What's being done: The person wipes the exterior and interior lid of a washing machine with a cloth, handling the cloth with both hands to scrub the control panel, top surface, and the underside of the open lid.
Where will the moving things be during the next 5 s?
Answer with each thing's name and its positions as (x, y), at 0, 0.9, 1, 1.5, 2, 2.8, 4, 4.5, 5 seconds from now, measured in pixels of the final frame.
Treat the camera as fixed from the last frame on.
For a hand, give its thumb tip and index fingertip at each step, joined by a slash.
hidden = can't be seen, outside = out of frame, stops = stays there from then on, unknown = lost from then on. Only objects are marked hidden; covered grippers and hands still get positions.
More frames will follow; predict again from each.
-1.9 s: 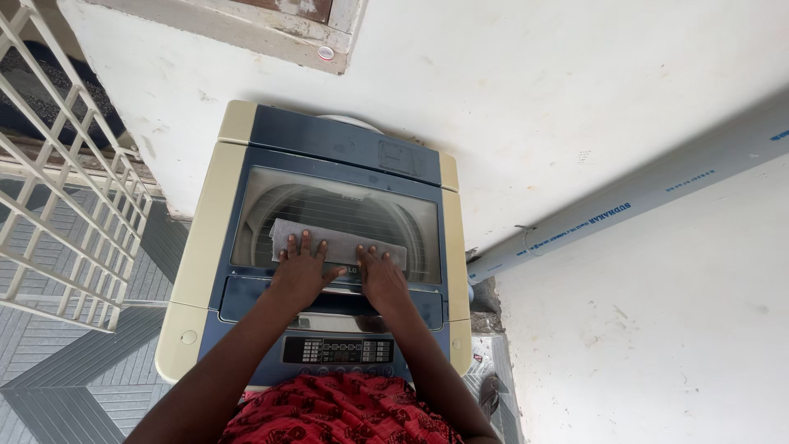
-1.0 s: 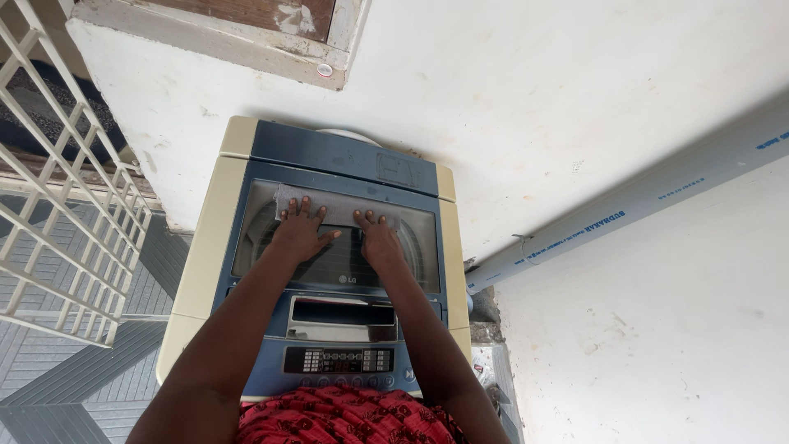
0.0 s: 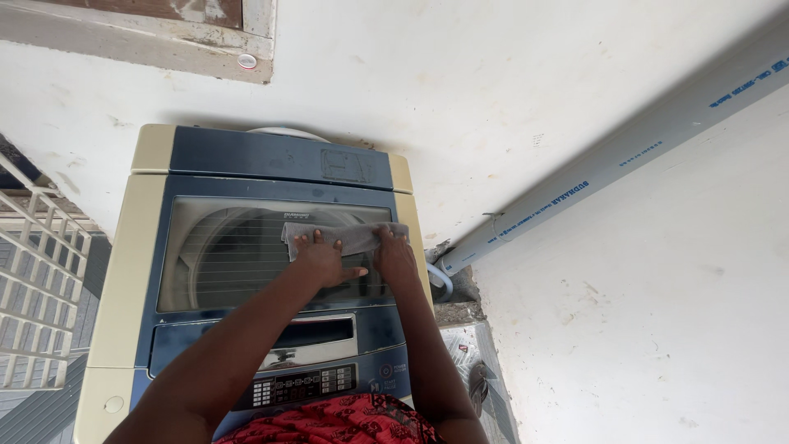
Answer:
grey cleaning cloth: (349, 238) (332, 287) (330, 286) (314, 230) (309, 217) (282, 261) (271, 284) (269, 230) (269, 223)
left hand: (365, 273)/(338, 241) (330, 331)/(313, 292) (328, 329)/(307, 293) (315, 262)/(294, 234) (307, 246)/(286, 221) (298, 287)/(281, 253) (286, 314)/(267, 283) (290, 256)/(270, 228) (286, 258)/(266, 222)
right hand: (381, 248)/(377, 232) (376, 311)/(364, 298) (372, 310)/(360, 297) (357, 256)/(340, 241) (352, 247)/(334, 225) (313, 278)/(295, 255) (309, 311)/(288, 286) (298, 248)/(279, 231) (308, 244)/(286, 222)

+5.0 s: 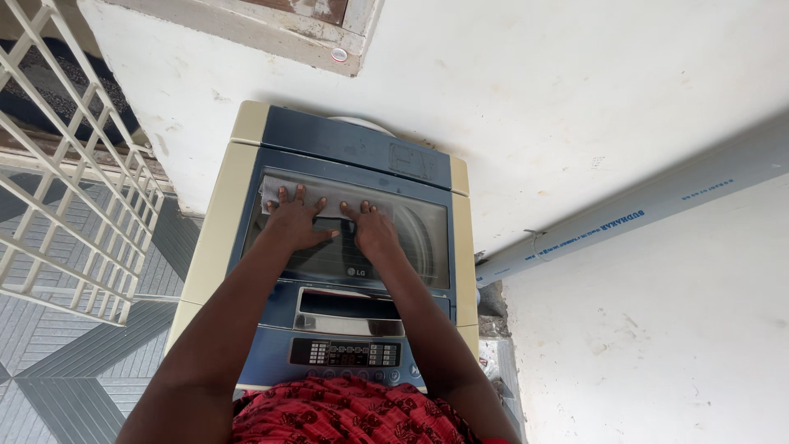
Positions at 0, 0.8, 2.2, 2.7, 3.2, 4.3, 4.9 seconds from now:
grey cleaning cloth: (327, 202) (326, 230) (371, 246) (374, 195) (347, 250) (341, 195) (323, 251)
left hand: (338, 237)/(323, 201) (341, 266)/(323, 230) (390, 298)/(373, 247) (384, 240)/(378, 194) (348, 297)/(335, 253) (345, 237)/(335, 197) (332, 283)/(310, 248)
right hand: (360, 227)/(342, 203) (354, 260)/(337, 233) (396, 266)/(383, 250) (400, 226)/(388, 196) (381, 283)/(357, 256) (369, 232)/(350, 198) (353, 281)/(334, 260)

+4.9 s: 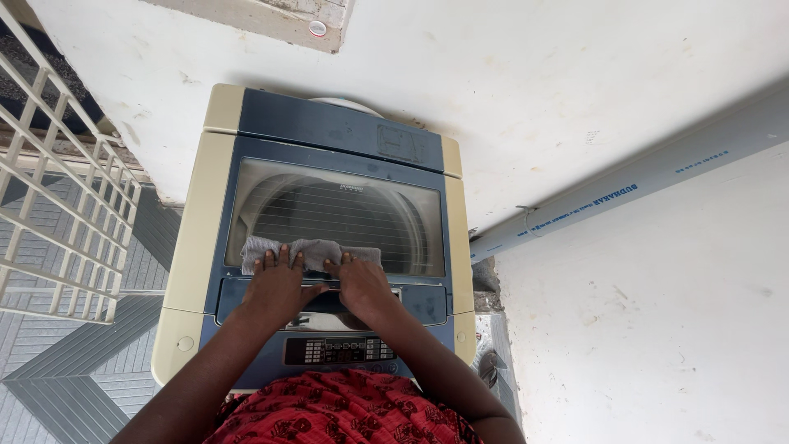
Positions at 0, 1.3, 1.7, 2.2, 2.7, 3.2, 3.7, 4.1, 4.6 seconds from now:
grey cleaning cloth: (312, 255) (346, 260) (392, 234) (402, 208) (373, 269) (364, 265) (338, 290) (325, 288) (410, 300)
left hand: (323, 289)/(298, 252) (362, 320)/(343, 267) (401, 284)/(390, 239) (399, 251)/(395, 210) (360, 310)/(360, 276) (322, 278)/(331, 263) (288, 289)/(291, 281) (305, 309)/(318, 277) (389, 311)/(405, 287)
right hand: (345, 285)/(324, 264) (383, 298)/(364, 268) (412, 267)/(405, 234) (419, 233)/(415, 202) (405, 295)/(398, 271) (419, 286)/(415, 279) (382, 306)/(384, 294) (339, 307)/(327, 279) (422, 317)/(416, 292)

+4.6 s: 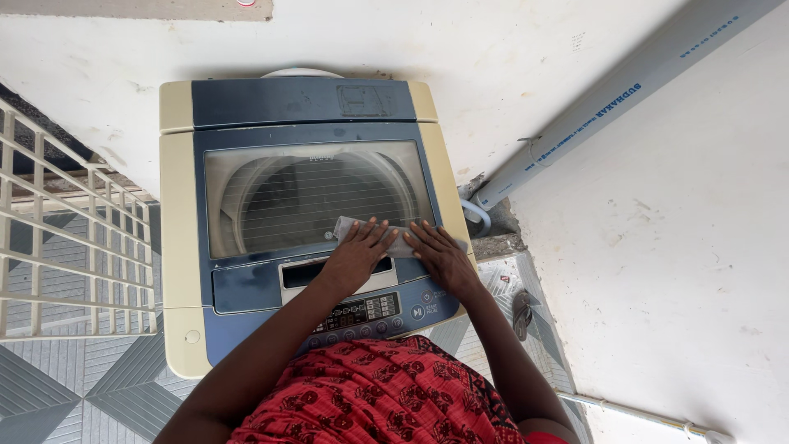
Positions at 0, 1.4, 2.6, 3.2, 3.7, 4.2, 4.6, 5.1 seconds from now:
grey cleaning cloth: (399, 242) (359, 295) (245, 328) (420, 312) (445, 268) (444, 301) (453, 302) (437, 291)
left hand: (383, 257)/(393, 231) (352, 340)/(355, 300) (258, 365)/(238, 318) (412, 360)/(413, 315) (454, 311)/(442, 271) (430, 317)/(422, 303) (431, 289)/(419, 275) (437, 307)/(426, 275)
right hand: (413, 255)/(403, 233) (390, 315)/(366, 299) (280, 348)/(258, 324) (440, 323)/(427, 302) (458, 270)/(454, 247) (477, 317)/(481, 312) (471, 311)/(479, 312) (443, 286)/(439, 259)

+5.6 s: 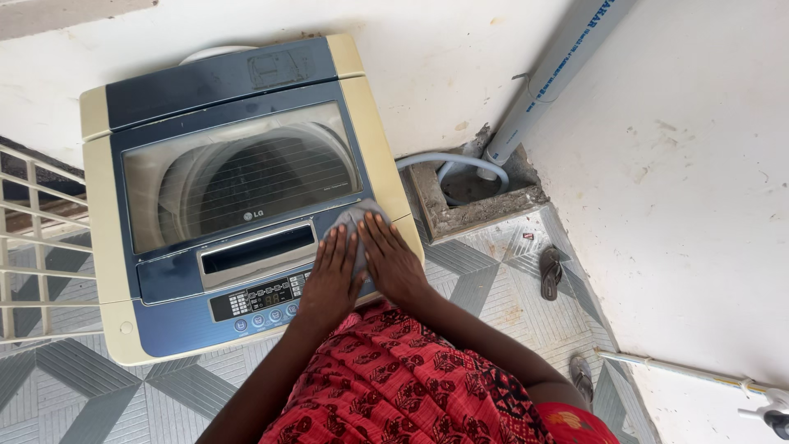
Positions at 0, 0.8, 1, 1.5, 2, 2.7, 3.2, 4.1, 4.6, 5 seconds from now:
grey cleaning cloth: (357, 229) (371, 223) (379, 256) (367, 205) (368, 229) (333, 227) (205, 270) (189, 285) (189, 208) (258, 188)
left hand: (366, 272)/(351, 234) (383, 271)/(365, 231) (391, 301)/(372, 258) (385, 249)/(362, 209) (391, 278)/(364, 234) (348, 276)/(325, 231) (240, 313)/(207, 276) (229, 328)/(192, 291) (228, 244)/(186, 210) (279, 232)/(254, 189)
right hand: (369, 257)/(364, 225) (385, 260)/(375, 226) (397, 292)/(383, 258) (382, 236)/(370, 203) (389, 269)/(374, 234) (361, 252)/(338, 232) (238, 291)/(214, 271) (227, 312)/(200, 293) (227, 231)/(201, 208) (275, 202)/(268, 185)

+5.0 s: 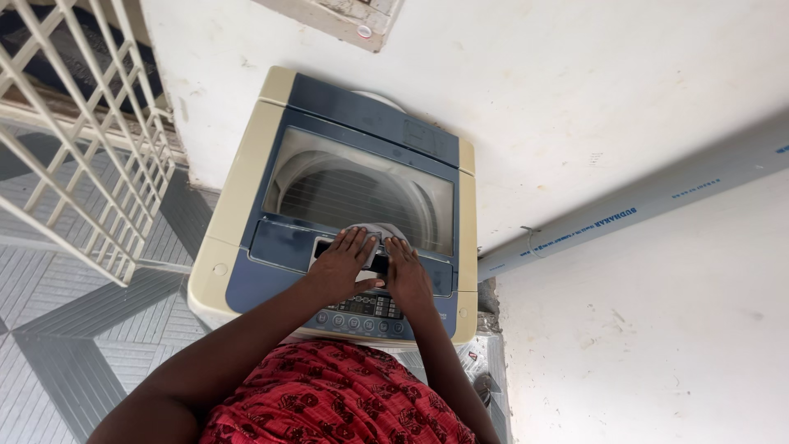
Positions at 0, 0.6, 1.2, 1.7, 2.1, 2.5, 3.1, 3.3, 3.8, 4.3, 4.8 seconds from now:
grey cleaning cloth: (381, 239) (364, 176) (364, 184) (354, 190) (342, 202) (370, 191) (349, 167) (324, 165) (440, 196) (322, 161) (418, 207)
left hand: (381, 284)/(371, 236) (371, 213)/(358, 173) (369, 213)/(356, 176) (345, 221)/(340, 186) (307, 182)/(299, 153) (291, 164)/(266, 136) (285, 160)/(262, 134) (285, 158)/(265, 133) (291, 166)/(267, 139) (282, 160)/(262, 135) (286, 172)/(263, 144)
right hand: (392, 258)/(389, 241) (381, 195)/(376, 176) (385, 198)/(379, 179) (375, 218)/(371, 200) (354, 201)/(369, 194) (330, 178)/(363, 161) (312, 160)/(332, 139) (284, 170)/(289, 144) (422, 180)/(437, 169) (292, 172)/(292, 145) (400, 190)/(419, 176)

